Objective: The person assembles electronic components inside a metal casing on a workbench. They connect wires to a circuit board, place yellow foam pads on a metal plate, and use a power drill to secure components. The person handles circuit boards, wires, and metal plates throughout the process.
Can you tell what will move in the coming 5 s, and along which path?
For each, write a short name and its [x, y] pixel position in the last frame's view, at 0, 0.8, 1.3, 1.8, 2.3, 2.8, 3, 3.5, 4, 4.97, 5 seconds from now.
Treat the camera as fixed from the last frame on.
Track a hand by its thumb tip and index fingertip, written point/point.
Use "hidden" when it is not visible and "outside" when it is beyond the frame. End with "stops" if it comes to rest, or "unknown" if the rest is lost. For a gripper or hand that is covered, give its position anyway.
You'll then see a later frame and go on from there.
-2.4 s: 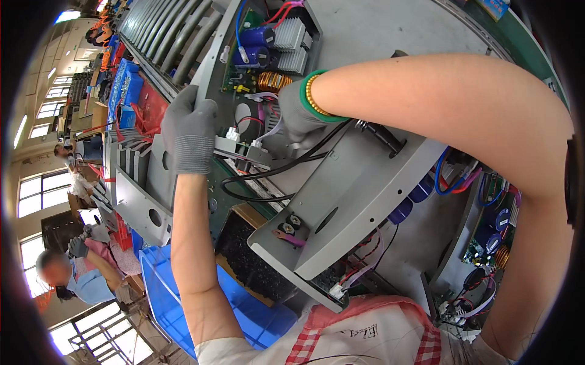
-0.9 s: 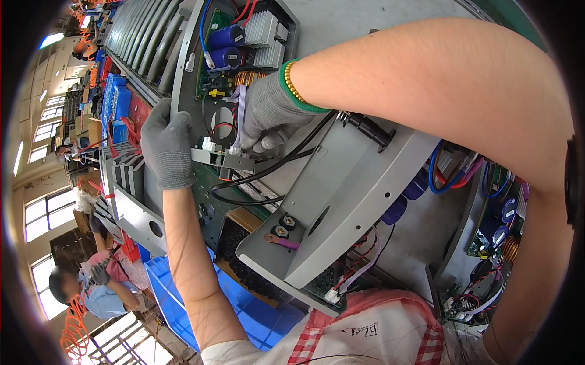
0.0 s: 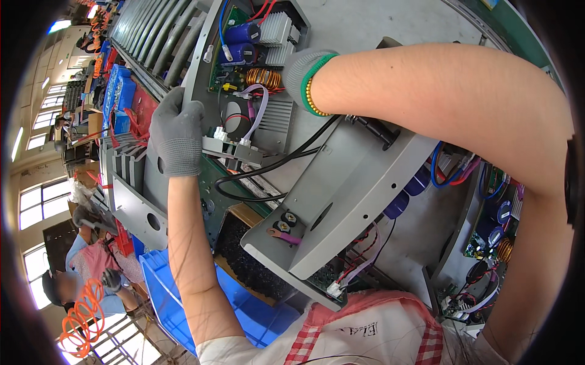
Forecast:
open grey metal chassis with circuit board: [249, 82] [244, 80] [245, 78] [244, 79] [247, 78] [246, 78] [242, 76] [250, 77] [263, 89] [268, 108] [269, 108]
left hand: [193, 105]/[193, 97] [190, 106]/[193, 98] [188, 107]/[192, 100] [189, 108]/[191, 102] [190, 106]/[192, 100] [190, 106]/[192, 98] [194, 106]/[191, 95] [195, 105]/[194, 95] [199, 130]/[203, 109] [206, 140]/[206, 108] [206, 140]/[206, 107]
right hand: [320, 91]/[317, 81] [260, 132]/[263, 127] [258, 134]/[261, 129] [258, 135]/[261, 130] [264, 139]/[267, 133] [281, 140]/[282, 130] [313, 99]/[306, 88] [316, 110]/[311, 98] [272, 139]/[275, 135] [266, 153]/[274, 147] [266, 153]/[274, 147]

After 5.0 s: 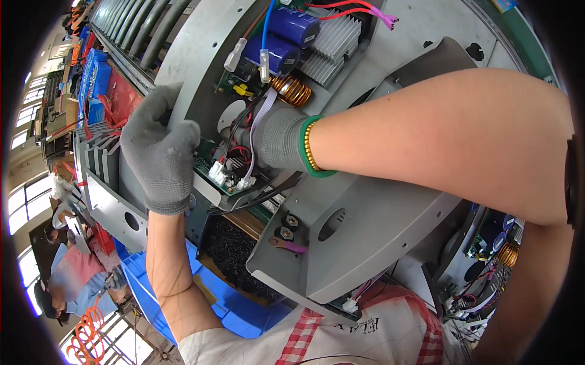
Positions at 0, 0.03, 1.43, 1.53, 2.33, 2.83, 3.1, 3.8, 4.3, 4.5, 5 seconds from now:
open grey metal chassis with circuit board: [265, 89] [266, 89] [266, 90] [265, 89] [264, 88] [260, 88] [263, 87] [260, 86] [260, 86] [269, 87] [270, 73]
left hand: [186, 131]/[186, 89] [186, 131]/[186, 89] [185, 128]/[182, 88] [184, 127]/[183, 88] [183, 127]/[184, 88] [181, 128]/[180, 89] [181, 127]/[182, 89] [182, 132]/[182, 91] [182, 131]/[181, 92] [189, 127]/[191, 87] [211, 96]/[205, 80]
right hand: [255, 141]/[263, 134] [255, 141]/[264, 134] [249, 137]/[262, 130] [248, 137]/[261, 130] [241, 134]/[251, 130] [262, 149]/[262, 142] [255, 149]/[251, 139] [253, 145]/[249, 139] [241, 144]/[246, 133] [251, 154]/[260, 148] [335, 116]/[346, 96]

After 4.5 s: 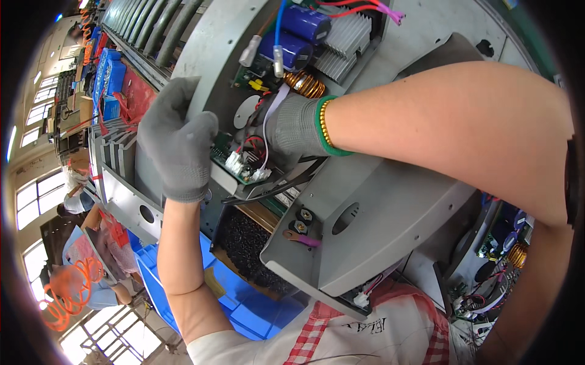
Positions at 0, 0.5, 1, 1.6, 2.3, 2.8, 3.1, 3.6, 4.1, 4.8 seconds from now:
open grey metal chassis with circuit board: [282, 84] [283, 71] [284, 56] [287, 59] [304, 57] [305, 54] [306, 54] [304, 53] [302, 56] [296, 58]
left hand: [205, 122]/[206, 84] [226, 94]/[220, 78] [260, 37]/outside outside outside outside outside outside outside outside
right hand: [266, 151]/[274, 145] [345, 111]/[356, 92] outside outside outside outside outside outside outside outside

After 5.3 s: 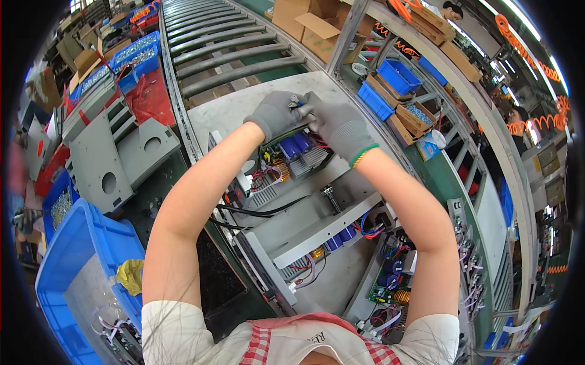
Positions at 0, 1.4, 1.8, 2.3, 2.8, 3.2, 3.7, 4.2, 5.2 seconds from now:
open grey metal chassis with circuit board: [279, 157] [296, 168] [293, 165] [289, 165] [290, 164] [289, 158] [303, 161] [296, 159] [288, 158]
left hand: [311, 108]/[303, 106] [321, 145]/[319, 144] [319, 141]/[318, 137] [317, 141]/[315, 138] [319, 139]/[319, 136] [318, 134]/[312, 130] [335, 128]/[344, 95] [330, 123]/[327, 117] [322, 135]/[319, 132]
right hand: [318, 122]/[318, 118] [342, 129]/[339, 127] [341, 130]/[337, 131] [340, 128]/[335, 124] [337, 128]/[334, 128] [342, 128]/[339, 124] [343, 119]/[343, 116] [337, 117]/[336, 117] [335, 129]/[331, 125]

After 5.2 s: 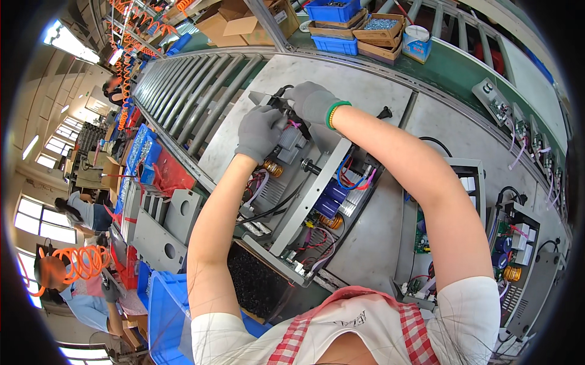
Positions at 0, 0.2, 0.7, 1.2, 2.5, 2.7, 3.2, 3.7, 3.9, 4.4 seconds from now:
right hand: [294, 104]/[292, 102] [294, 100]/[293, 93] [299, 120]/[301, 118] [299, 120]/[295, 118] [298, 105]/[288, 101] [295, 108]/[288, 104] [284, 102]/[287, 96] [290, 114]/[287, 102] [285, 114]/[278, 100] [277, 99]/[284, 97]

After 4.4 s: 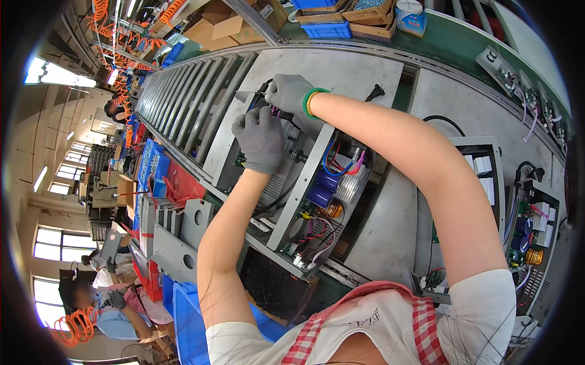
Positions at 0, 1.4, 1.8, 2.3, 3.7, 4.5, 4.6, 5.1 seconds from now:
open grey metal chassis with circuit board: [272, 157] [264, 162] [265, 161] [265, 157] [213, 160] outside stops
open grey metal chassis with circuit board: [315, 193] [315, 193] [315, 193] [315, 193] [265, 176] outside stops
light grey pallet board: [297, 164] [297, 164] [297, 164] [297, 164] [272, 157] [159, 346] stops
grey metal chassis with copper coil and sockets: [450, 219] [450, 219] [450, 219] [450, 219] [450, 219] [450, 219] [462, 207] [445, 171]
left hand: [272, 123]/[271, 120] [266, 119]/[263, 116] [265, 121]/[263, 121] [268, 118]/[268, 115] [259, 202]/[236, 172] [438, 233]/[431, 207] [441, 209]/[425, 185] [413, 185]/[418, 186]
right hand: [271, 97]/[278, 94] [275, 102]/[274, 99] [276, 103]/[276, 98] [275, 102]/[275, 97] [465, 273]/[464, 259] [515, 323]/[532, 309] [512, 316]/[532, 301] [491, 290]/[496, 281]

